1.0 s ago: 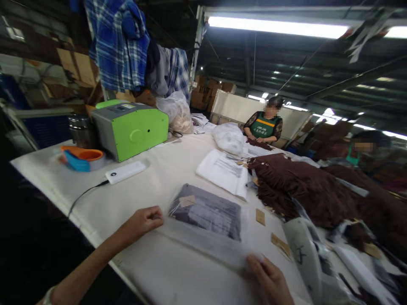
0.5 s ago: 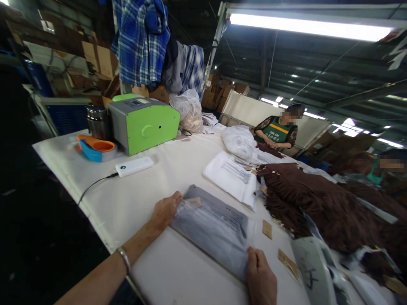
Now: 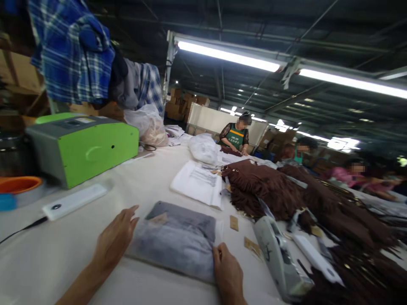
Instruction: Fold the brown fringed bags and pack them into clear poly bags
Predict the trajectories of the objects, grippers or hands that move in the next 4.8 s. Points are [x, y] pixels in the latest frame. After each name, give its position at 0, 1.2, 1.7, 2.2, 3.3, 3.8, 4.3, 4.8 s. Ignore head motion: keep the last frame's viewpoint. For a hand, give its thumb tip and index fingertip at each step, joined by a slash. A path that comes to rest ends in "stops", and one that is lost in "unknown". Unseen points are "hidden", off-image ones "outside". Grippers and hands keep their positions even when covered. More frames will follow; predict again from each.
brown bag packed in a clear poly bag: [175, 239] [191, 217] [191, 217] [178, 227] [177, 238] [173, 233] [175, 231] [182, 238]
right hand: [218, 247]/[217, 255] [276, 260]/[281, 246] [283, 252]/[284, 258] [298, 281]/[299, 292] [201, 230]/[200, 220] [287, 250]/[290, 258] [297, 261]/[300, 271] unknown

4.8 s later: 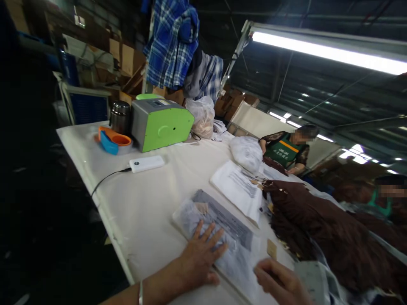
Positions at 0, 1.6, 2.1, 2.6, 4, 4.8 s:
brown bag packed in a clear poly bag: [218, 236] [217, 236] [213, 213] [202, 153] stops
brown fringed bag with wrist strap: [321, 222] [321, 222] [321, 222] [321, 222] [321, 222] [329, 218]
left hand: [222, 286]/[228, 246] [192, 206]/[189, 199] [193, 190]/[189, 189] [188, 143]/[186, 143] [198, 155]/[203, 158] unknown

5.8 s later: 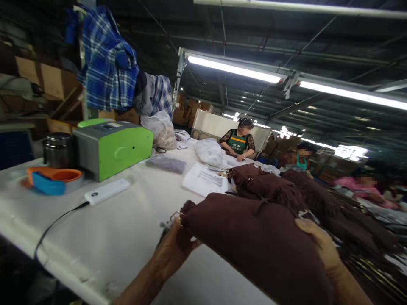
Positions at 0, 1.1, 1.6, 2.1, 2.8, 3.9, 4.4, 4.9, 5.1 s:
brown fringed bag with wrist strap: [254, 241] [198, 233] [212, 232] [212, 208] [206, 242] [209, 244] [205, 233] stops
left hand: [179, 214]/[195, 209] [180, 245]/[192, 235] [182, 189]/[178, 193] [177, 198]/[180, 202] [166, 255]/[164, 250] [159, 230]/[157, 239] [187, 255]/[189, 256] [193, 246]/[191, 228] [193, 244]/[189, 239]
right hand: [282, 223]/[278, 221] [222, 260]/[210, 243] [242, 233]/[238, 233] [237, 223]/[228, 218] [197, 242]/[196, 225] [187, 247]/[178, 233] [202, 242]/[187, 227] [204, 239]/[188, 223] [205, 239]/[189, 223]

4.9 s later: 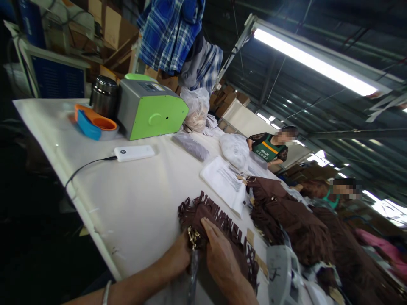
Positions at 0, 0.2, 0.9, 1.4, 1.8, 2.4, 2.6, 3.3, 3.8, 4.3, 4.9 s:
brown fringed bag with wrist strap: [218, 239] [217, 240] [217, 243] [214, 233] [220, 240] [227, 250] [222, 248] [215, 245] [215, 258] [226, 254] [222, 257]
left hand: [205, 253]/[205, 230] [204, 249]/[198, 238] [194, 256]/[204, 238] unknown
right hand: [215, 247]/[202, 221] [216, 248]/[203, 221] [216, 248]/[204, 223] [201, 253]/[200, 228] unknown

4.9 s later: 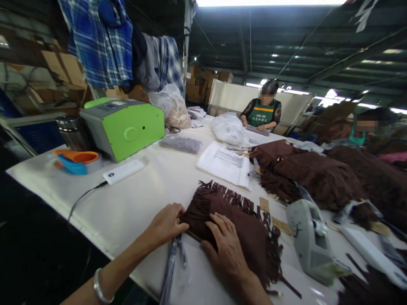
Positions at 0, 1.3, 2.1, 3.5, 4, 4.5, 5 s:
brown fringed bag with wrist strap: [230, 233] [215, 219] [216, 215] [214, 213] [213, 214] [214, 219] [210, 214]
left hand: [184, 223]/[183, 217] [191, 189]/[192, 185] unknown
right hand: [207, 238]/[206, 223] [199, 209]/[197, 205] [210, 206]/[209, 193] [306, 285]/[282, 277] unknown

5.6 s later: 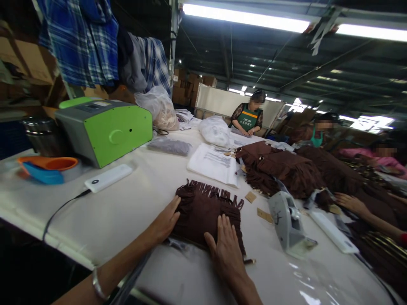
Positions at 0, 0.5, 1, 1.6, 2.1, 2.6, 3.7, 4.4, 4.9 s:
brown fringed bag with wrist strap: [207, 219] [206, 224] [202, 227] [204, 222] [201, 223] [206, 220] [206, 216] stops
left hand: [177, 214]/[180, 200] [204, 224]/[201, 200] [193, 200]/[195, 184] [198, 181]/[194, 179] [201, 187]/[198, 188] [193, 226]/[191, 223] [201, 179]/[198, 179] [221, 198]/[219, 194] [217, 202]/[219, 195]
right hand: [207, 236]/[218, 220] [209, 221]/[215, 205] [232, 200]/[229, 197] [210, 193]/[214, 181] [200, 189]/[204, 190] [207, 222]/[209, 230] [234, 189]/[235, 191] [221, 194]/[221, 195] unknown

